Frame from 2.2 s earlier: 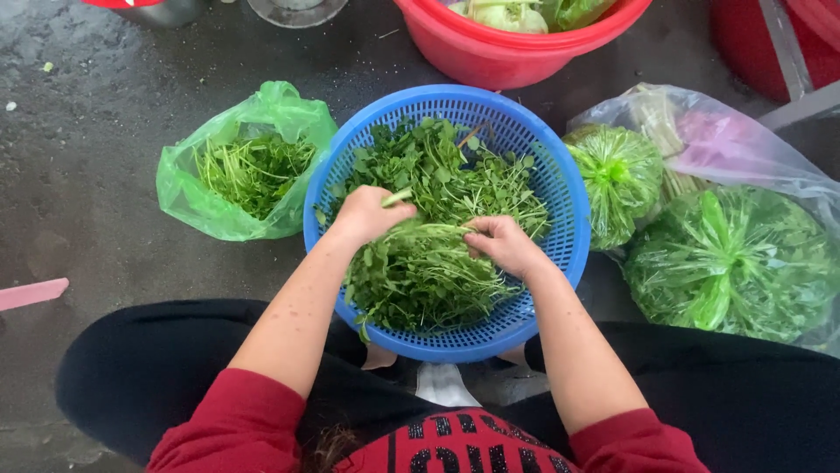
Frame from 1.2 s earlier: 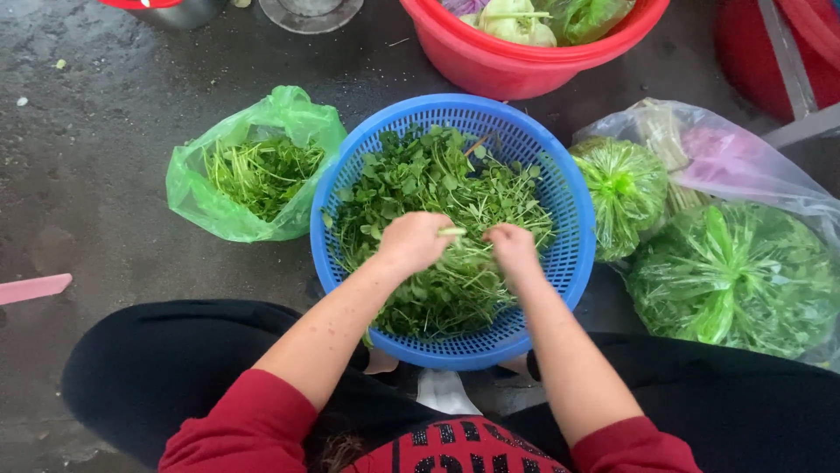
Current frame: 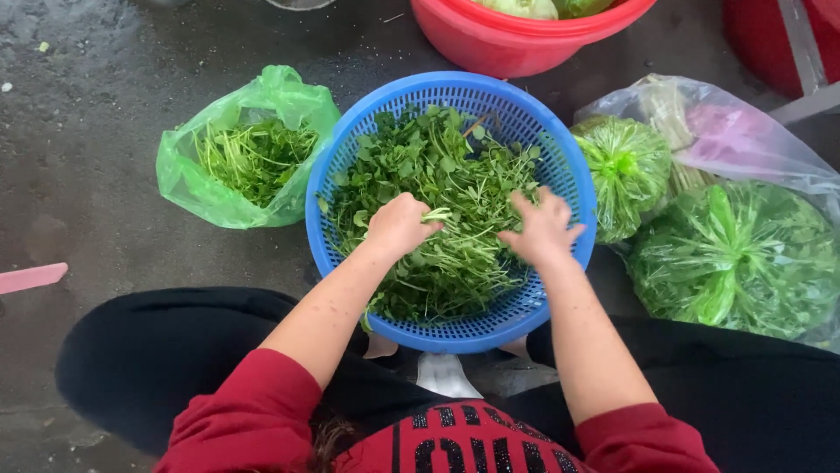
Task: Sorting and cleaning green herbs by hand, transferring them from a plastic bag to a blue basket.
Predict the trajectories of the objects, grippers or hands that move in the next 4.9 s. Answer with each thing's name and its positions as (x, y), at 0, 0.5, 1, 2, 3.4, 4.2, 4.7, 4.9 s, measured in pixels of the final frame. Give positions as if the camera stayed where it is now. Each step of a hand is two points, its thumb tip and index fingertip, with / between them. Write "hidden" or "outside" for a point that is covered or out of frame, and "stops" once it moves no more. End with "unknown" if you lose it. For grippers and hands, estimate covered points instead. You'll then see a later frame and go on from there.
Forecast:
bunch of green herb stems: (430, 217) (440, 220) (430, 206) (425, 187) (434, 204) (267, 124) (260, 152) (260, 152)
left hand: (435, 226)/(429, 222) (440, 229)/(433, 229) (439, 222)/(432, 216) (436, 202)/(428, 195) (442, 224)/(428, 206) (270, 145)/(263, 115) (378, 175)/(367, 168) (385, 228)/(380, 223)
right hand: (500, 237)/(513, 196) (448, 253)/(445, 239) (484, 211)/(473, 205) (463, 247)/(456, 243) (470, 251)/(470, 247) (482, 222)/(479, 207) (456, 257)/(452, 239) (468, 259)/(469, 255)

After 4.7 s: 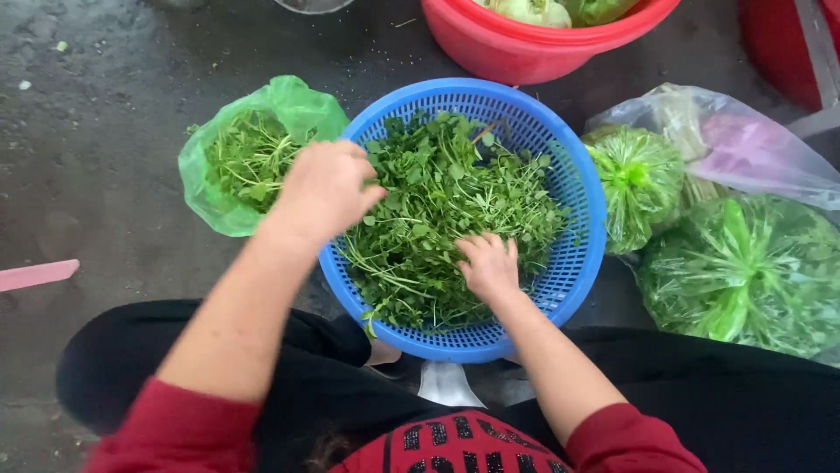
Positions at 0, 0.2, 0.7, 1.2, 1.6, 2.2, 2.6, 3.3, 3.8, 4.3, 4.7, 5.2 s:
bunch of green herb stems: hidden hidden hidden (458, 230) (397, 275) (440, 249) (434, 211) (461, 219) (443, 209) (442, 210) (430, 198) (397, 160)
left hand: (382, 186)/(371, 178) (389, 239)/(384, 233) (408, 241)/(404, 240) (458, 230)/(450, 240) (400, 279)/(396, 285) (439, 256)/(432, 255) (449, 218)/(443, 212) (456, 227)/(444, 232) (439, 219)/(432, 227) (438, 222)/(433, 219) (429, 212)/(423, 209) (403, 178)/(394, 183)
right hand: (462, 265)/(458, 246) (475, 266)/(475, 262) (492, 248)/(484, 232) (471, 232)/(471, 217) (516, 217)/(531, 192) (461, 254)/(456, 247) (491, 245)/(482, 247) (490, 223)/(477, 226) (470, 224)/(467, 213) (470, 212)/(462, 210) (462, 255)/(473, 242) (449, 232)/(447, 229)

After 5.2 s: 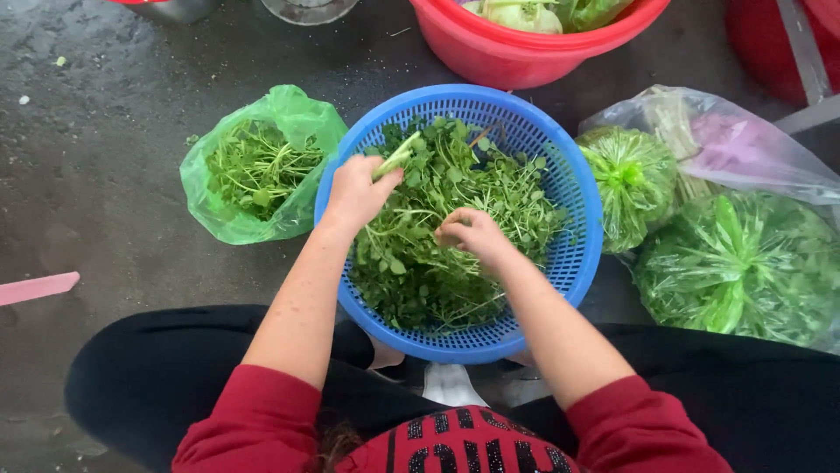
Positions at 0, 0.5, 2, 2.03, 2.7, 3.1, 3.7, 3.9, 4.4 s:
bunch of green herb stems: (392, 159) (430, 199) (296, 159) stops
bunch of green herb stems: hidden hidden hidden hidden (461, 208) (466, 202) (419, 176) (440, 187) (458, 209)
left hand: (398, 176)/(389, 180) (428, 215)/(425, 210) (443, 222)/(426, 218) (447, 230)/(432, 227) (451, 205)/(449, 212) (455, 197)/(456, 205) (433, 182)/(413, 200) (439, 199)/(438, 216) (454, 214)/(448, 228)
right hand: (443, 229)/(441, 226) (442, 222)/(447, 210) (479, 197)/(476, 196) (483, 196)/(481, 195) (478, 210)/(474, 209) (500, 193)/(496, 188) (481, 297)/(482, 288) (484, 271)/(482, 265) (493, 226)/(485, 222)

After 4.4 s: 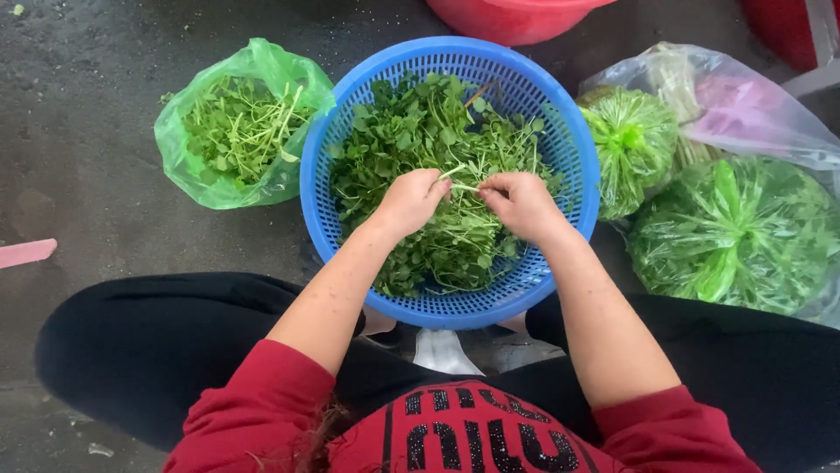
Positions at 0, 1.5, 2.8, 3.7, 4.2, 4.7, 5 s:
bunch of green herb stems: (450, 179) (419, 161) (377, 131) (432, 174) (424, 201) (420, 165) (439, 187)
left hand: (446, 183)/(439, 198) (419, 165)/(422, 157) (378, 143)/(382, 135) (430, 177)/(436, 165) (420, 210)/(419, 204) (417, 172)/(423, 153) (428, 193)/(431, 188)
right hand: (487, 197)/(478, 193) (475, 196)/(467, 199) (473, 224)/(468, 215) (470, 224)/(466, 210) (504, 221)/(495, 190) (472, 217)/(467, 212) (457, 200)/(455, 191)

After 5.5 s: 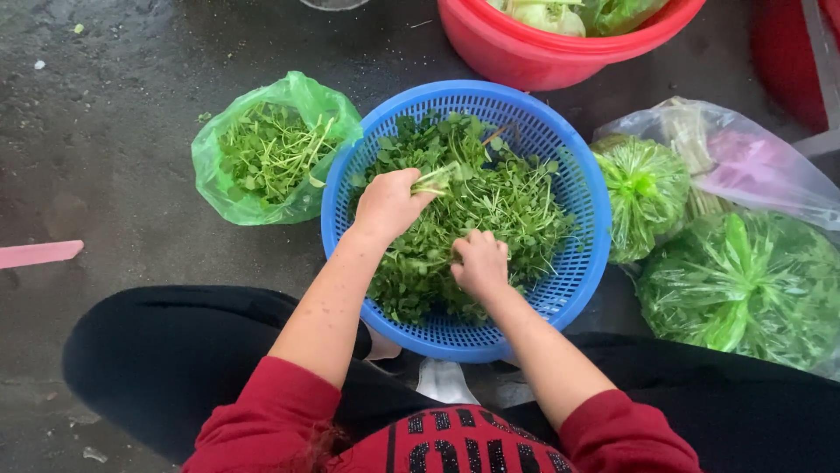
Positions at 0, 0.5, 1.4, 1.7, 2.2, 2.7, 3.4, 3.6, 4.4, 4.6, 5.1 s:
bunch of green herb stems: (429, 181) (454, 211) (400, 135) (399, 137) (452, 205) (462, 226) (470, 223) (447, 183) (470, 191) (475, 195) (250, 82)
left hand: (431, 192)/(417, 179) (451, 221)/(444, 216) (415, 153)/(397, 156) (407, 156)/(394, 154) (454, 220)/(447, 214) (454, 233)/(450, 229) (461, 235)/(459, 227) (441, 196)/(440, 196) (475, 204)/(467, 206) (463, 207)/(460, 202) (262, 96)/(244, 86)
right hand: (456, 264)/(460, 256) (477, 228)/(468, 214) (468, 259)/(473, 247) (475, 256)/(476, 250) (492, 247)/(486, 243) (485, 231)/(483, 228) (495, 224)/(488, 217) (531, 211)/(549, 188) (487, 210)/(482, 202) (480, 209)/(479, 211) (512, 230)/(513, 215)

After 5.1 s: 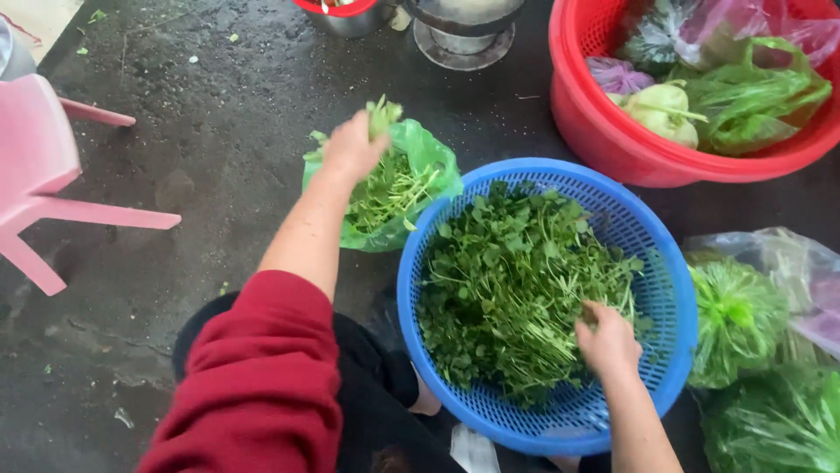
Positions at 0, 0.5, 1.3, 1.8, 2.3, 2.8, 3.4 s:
open green plastic bag: (383, 187) (383, 187) (375, 163) (375, 166) (385, 175) (377, 178) (377, 178)
bunch of green herb stems: (378, 121) (388, 178) hidden hidden hidden hidden hidden
single herb sprig: hidden (401, 227) (401, 227) (401, 227) (412, 209) (561, 243) hidden
left hand: (384, 136)/(370, 121) (391, 193)/(379, 175) (371, 168)/(369, 158) (408, 204)/(413, 201) (410, 186)/(413, 183) (392, 180)/(382, 172) (445, 225)/(444, 203)
right hand: (578, 323)/(583, 307) (503, 235)/(500, 226) (473, 187)/(476, 163) (468, 183)/(468, 160) (414, 189)/(415, 197) (557, 254)/(549, 254) (531, 362)/(534, 353)

